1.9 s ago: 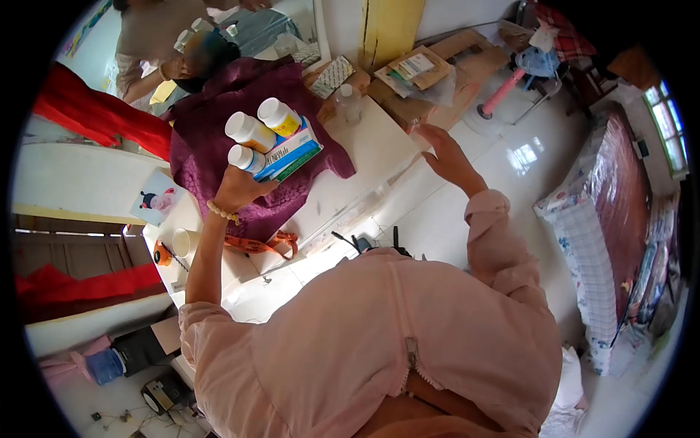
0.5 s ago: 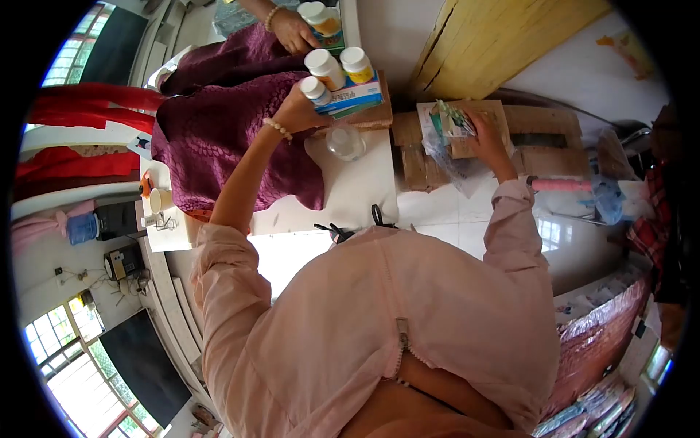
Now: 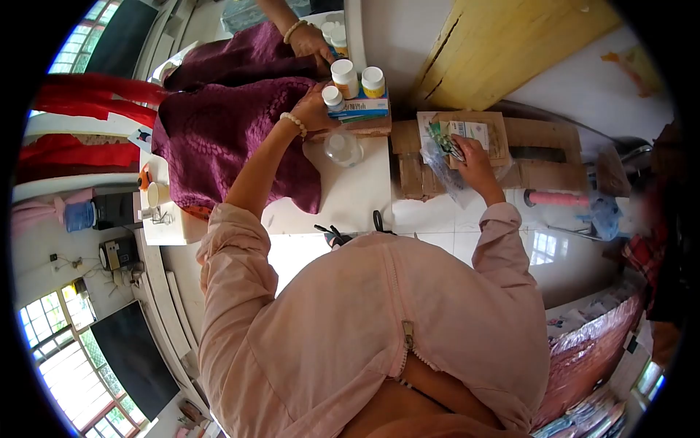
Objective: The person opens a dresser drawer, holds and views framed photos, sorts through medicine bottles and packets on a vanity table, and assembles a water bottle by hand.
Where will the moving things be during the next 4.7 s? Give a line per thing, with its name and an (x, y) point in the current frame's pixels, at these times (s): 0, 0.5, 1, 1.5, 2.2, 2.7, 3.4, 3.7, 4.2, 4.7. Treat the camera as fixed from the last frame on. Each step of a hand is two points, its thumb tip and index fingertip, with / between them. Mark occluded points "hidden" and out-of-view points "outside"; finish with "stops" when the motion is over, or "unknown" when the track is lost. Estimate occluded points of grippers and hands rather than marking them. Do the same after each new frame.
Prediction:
bunch of pill blister packs: (444, 138) (388, 127) (373, 126) (384, 139) (445, 139) (375, 126) (359, 198) (343, 183) (353, 186) (353, 186)
left hand: (337, 123)/(340, 91) (340, 121)/(337, 84) (336, 114)/(334, 79) (335, 121)/(330, 80) (295, 199)/(285, 184) (299, 210)/(289, 194) (298, 229)/(290, 214) (293, 239)/(286, 226) (240, 294)/(230, 285) (197, 318)/(189, 313)
right hand: (462, 159)/(456, 137) (415, 134)/(402, 114) (401, 127)/(386, 112) (409, 144)/(397, 127) (463, 146)/(459, 131) (402, 133)/(389, 111) (372, 198)/(364, 189) (358, 197)/(347, 178) (307, 241)/(299, 224) (214, 280)/(205, 274)

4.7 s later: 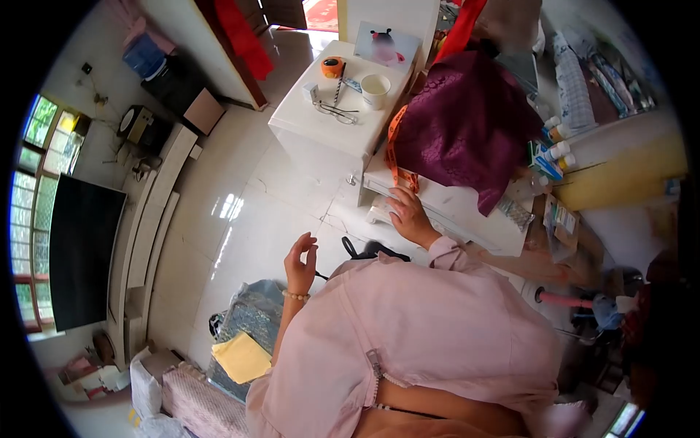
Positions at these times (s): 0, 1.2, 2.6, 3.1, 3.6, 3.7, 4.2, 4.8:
purple patterned cloth: (468, 126) (473, 114) (490, 126) stops
orange bottle lid: (332, 67) (335, 67) (389, 116) (381, 125) (402, 112) (422, 97) (440, 101) (440, 99)
yellow water bottle with orange strap: hidden (407, 97) (431, 101) (425, 107) (429, 105) (430, 106) (435, 111) (430, 112)
left hand: (312, 248)/(308, 234) (328, 74)/(342, 56) (393, 131)/(399, 105) (387, 136)/(386, 113) (404, 127)/(407, 94) (426, 112)/(428, 80) (437, 111)/(449, 87) (435, 102)/(455, 94)
right hand: (394, 213)/(389, 200) (420, 106)/(418, 99) (431, 109)/(450, 91) (417, 118)/(434, 101) (422, 113)/(440, 99) stops

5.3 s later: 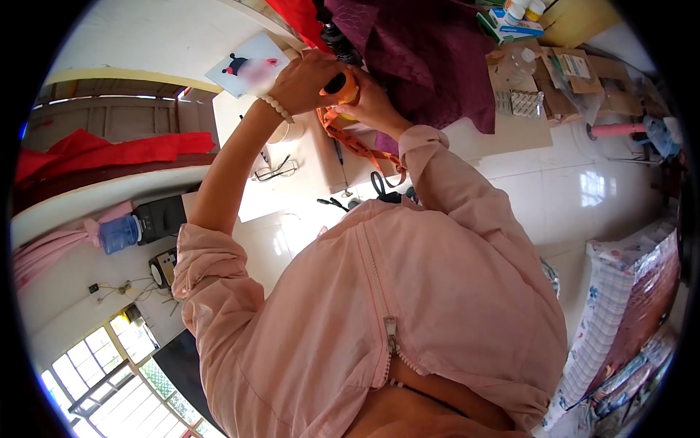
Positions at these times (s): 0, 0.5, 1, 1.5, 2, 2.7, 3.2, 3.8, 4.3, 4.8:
orange bottle lid: (339, 85) (333, 85) (315, 91) (260, 129) (191, 203) (261, 143) (321, 237) (279, 209) (310, 116) (438, 3)
yellow water bottle with orange strap: (345, 102) (342, 104) (334, 105) (365, 115) (361, 141) (388, 127) (398, 165) (386, 153) (384, 138) (469, 70)
left hand: (338, 95)/(341, 65) (359, 106)/(340, 76) (348, 101)/(320, 79) (339, 145)/(313, 82) (253, 106)/(248, 66) (220, 192)/(229, 61) (346, 230)/(359, 195) (317, 196)/(293, 125) (227, 113)/(271, 58) (353, 215)/(355, 199)
right hand: (336, 105)/(344, 73) (353, 105)/(354, 64) (356, 106)/(347, 62) (420, 96)/(369, 88) (362, 185)/(447, 99) (435, 145)/(403, 90) (416, 142)/(374, 138) (427, 164)/(421, 96) (431, 108)/(372, 105) (514, 97)/(492, 66)

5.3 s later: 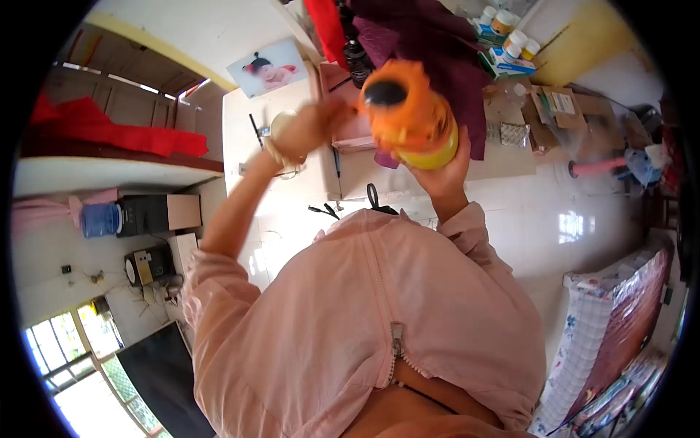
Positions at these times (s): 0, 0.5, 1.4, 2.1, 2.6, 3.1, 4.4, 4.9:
purple patterned cloth: (437, 71) (437, 71) (437, 71) (437, 71) (439, 75) (419, 52) (403, 100) (403, 100)
orange bottle lid: (396, 99) (338, 146) (350, 82) (365, 70) (362, 77) (362, 77) hidden hidden
yellow water bottle with orange strap: (428, 138) (382, 161) (348, 105) (363, 99) (363, 101) (363, 101) hidden hidden
left hand: (348, 116)/(349, 112) (361, 164)/(363, 136) (353, 94)/(357, 71) (365, 90)/(365, 54) (387, 59)/(380, 41) (315, 19)/(319, 12) (230, 161)/(220, 148) (237, 182)/(232, 157)
right hand: (466, 126)/(420, 107) (404, 147)/(382, 140) (444, 154)/(434, 145) (439, 128)/(440, 116) (431, 136)/(430, 121) (423, 102)/(414, 92) (422, 172)/(417, 168) (367, 198)/(364, 192)

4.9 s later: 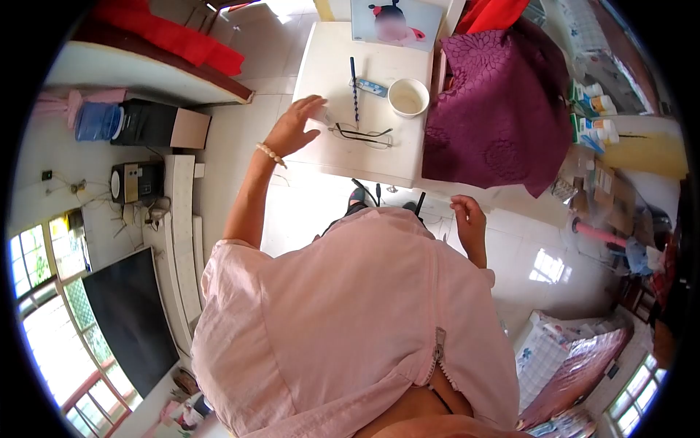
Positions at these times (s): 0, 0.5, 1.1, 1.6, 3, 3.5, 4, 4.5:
small white medicine bottle: (320, 114) (352, 95) (583, 157) (621, 137) (624, 160) stops
dark blue pencil and small blue packet: (360, 88) (360, 88) (360, 88) (360, 88) (360, 88) (366, 91) (384, 83) (301, 94)
left hand: (316, 129)/(324, 99) (342, 101)/(354, 76) (581, 160)/(589, 146) (616, 159)/(624, 156) (447, 180)/(457, 169) (365, 107)/(349, 106) (370, 94)/(369, 80) (306, 94)/(317, 90)
right hand: (457, 206)/(455, 199) (435, 235)/(434, 227) (523, 272)/(522, 265) (556, 283)/(557, 278) (553, 262)/(553, 256) (486, 255)/(486, 246) (477, 270)/(477, 262) (493, 247)/(490, 244)

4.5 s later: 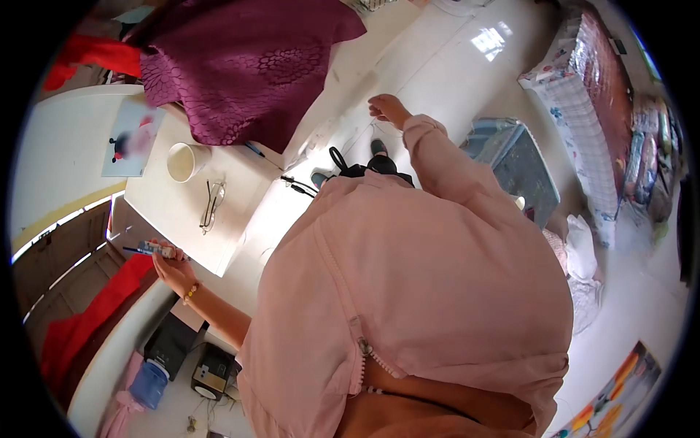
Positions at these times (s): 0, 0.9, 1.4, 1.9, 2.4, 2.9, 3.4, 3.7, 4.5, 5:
dark blue pencil and small blue packet: (156, 251) (319, 162) (352, 110) hidden hidden hidden hidden hidden hidden hidden
white dresser drawer: (345, 109) (358, 106) (379, 100) (353, 99) (342, 98) stops
eyeglasses: (211, 206) (211, 206) (211, 206) (211, 206) (211, 206) (206, 213) (189, 207) (165, 236) (165, 236) (172, 173)
paper cup: (186, 162) (186, 162) (186, 162) (186, 162) (186, 162) (186, 162) (186, 162) (186, 162) (284, 147) (318, 158)
left hand: (155, 251)/(156, 239) (331, 175)/(329, 170) (349, 120)/(340, 107) (327, 197)/(317, 190) (262, 250)/(250, 248) (200, 222)/(196, 218) (192, 209)/(188, 205) (191, 189)/(146, 168) (238, 218)/(186, 176) (172, 180)/(169, 179)
right hand: (368, 103)/(366, 104) (381, 84)/(365, 89) (398, 98)/(389, 111) (378, 78)/(362, 90) (375, 73)/(360, 81) (401, 124)/(392, 125) (401, 153)/(396, 154) (398, 160)/(394, 159) (270, 198)/(257, 154) (313, 200)/(319, 151)

